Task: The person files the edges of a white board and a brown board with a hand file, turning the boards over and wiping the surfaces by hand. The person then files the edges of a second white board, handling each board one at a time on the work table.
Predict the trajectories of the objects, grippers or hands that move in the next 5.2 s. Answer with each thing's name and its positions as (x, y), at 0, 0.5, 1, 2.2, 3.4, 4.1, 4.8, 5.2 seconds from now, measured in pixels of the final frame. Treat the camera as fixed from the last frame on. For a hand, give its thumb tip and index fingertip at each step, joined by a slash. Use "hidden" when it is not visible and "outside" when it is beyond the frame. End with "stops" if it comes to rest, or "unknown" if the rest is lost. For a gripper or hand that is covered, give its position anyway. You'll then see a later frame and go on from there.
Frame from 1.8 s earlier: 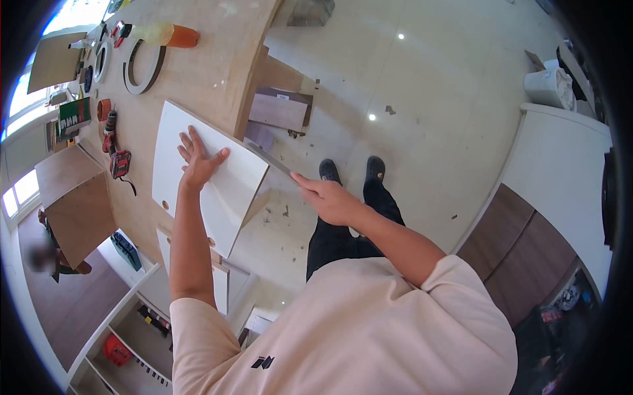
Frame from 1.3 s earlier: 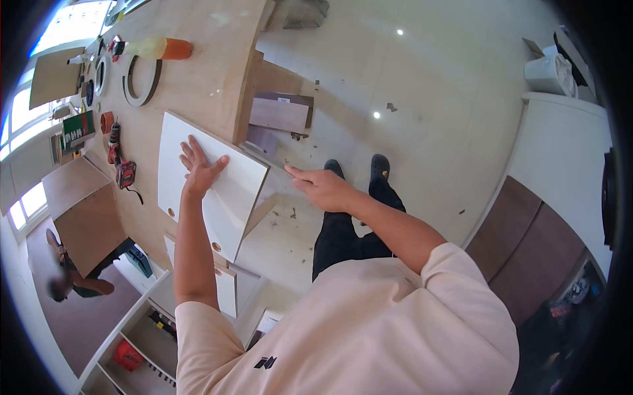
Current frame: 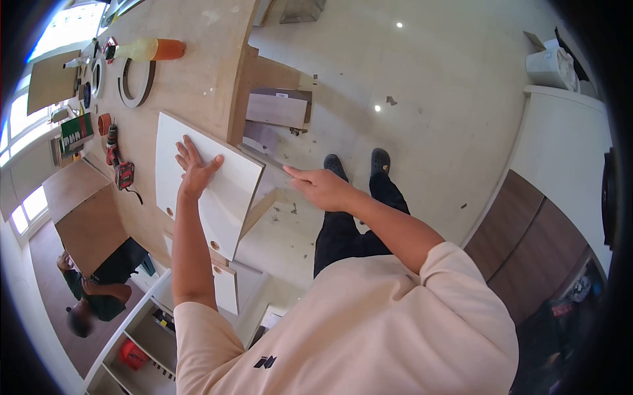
metal hand file: (275, 164) (290, 172) (273, 172) (363, 153) (377, 167) (186, 288) (221, 311) (241, 289)
white board with two hinge holes: (204, 183) (204, 183) (204, 183) (204, 183) (204, 183) (204, 183) (191, 171) (192, 172)
right hand: (297, 184)/(288, 168) (305, 189)/(297, 172) (294, 195)/(287, 177) (373, 176)/(369, 161) (389, 197)/(388, 161) (221, 280)/(211, 254) (229, 168)/(232, 165) (228, 167)/(230, 164)

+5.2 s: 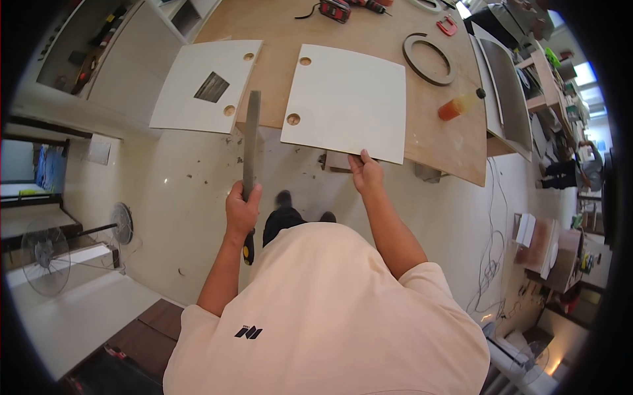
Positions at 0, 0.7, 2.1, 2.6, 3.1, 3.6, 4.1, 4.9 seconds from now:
metal hand file: (250, 163) (271, 164) (278, 165) (280, 155) (291, 131) (297, 125) (289, 136) (336, 132)
left hand: (258, 187)/(255, 188) (269, 190)/(259, 170) (279, 191)/(276, 172) (277, 181)/(275, 163) (284, 164)/(282, 146) (287, 158)/(286, 138) (284, 162)/(282, 143) (325, 164)/(325, 145)
right hand: (364, 150)/(361, 148) (359, 109)/(373, 100) unknown

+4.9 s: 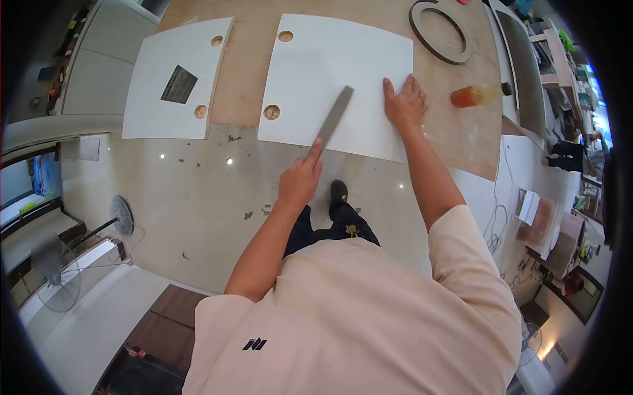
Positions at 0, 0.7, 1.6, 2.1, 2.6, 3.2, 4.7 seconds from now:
metal hand file: (327, 128) (309, 167) (329, 149) (335, 155) (379, 136) (363, 171) (381, 180)
left hand: (315, 168)/(314, 145) (310, 201)/(306, 180) (327, 187)/(321, 166) (329, 192)/(324, 170) (366, 177)/(366, 155) (366, 204)/(362, 184) (385, 211)/(381, 192)
right hand: (386, 82)/(414, 77) (391, 85)/(406, 77) (396, 85)/(403, 76) (390, 86)/(401, 72) (376, 89)/(377, 59) (373, 85)/(371, 59) (374, 87)/(376, 63)

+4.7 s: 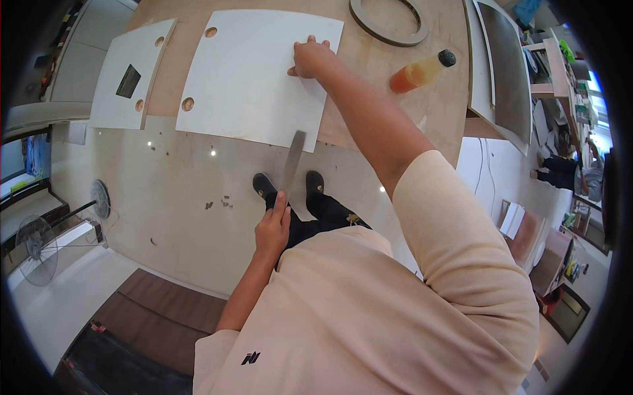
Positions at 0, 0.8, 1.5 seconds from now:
metal hand file: (290, 171) (282, 157) (306, 136)
left hand: (294, 205)/(287, 184) (284, 195)/(279, 172) (296, 178)/(294, 155)

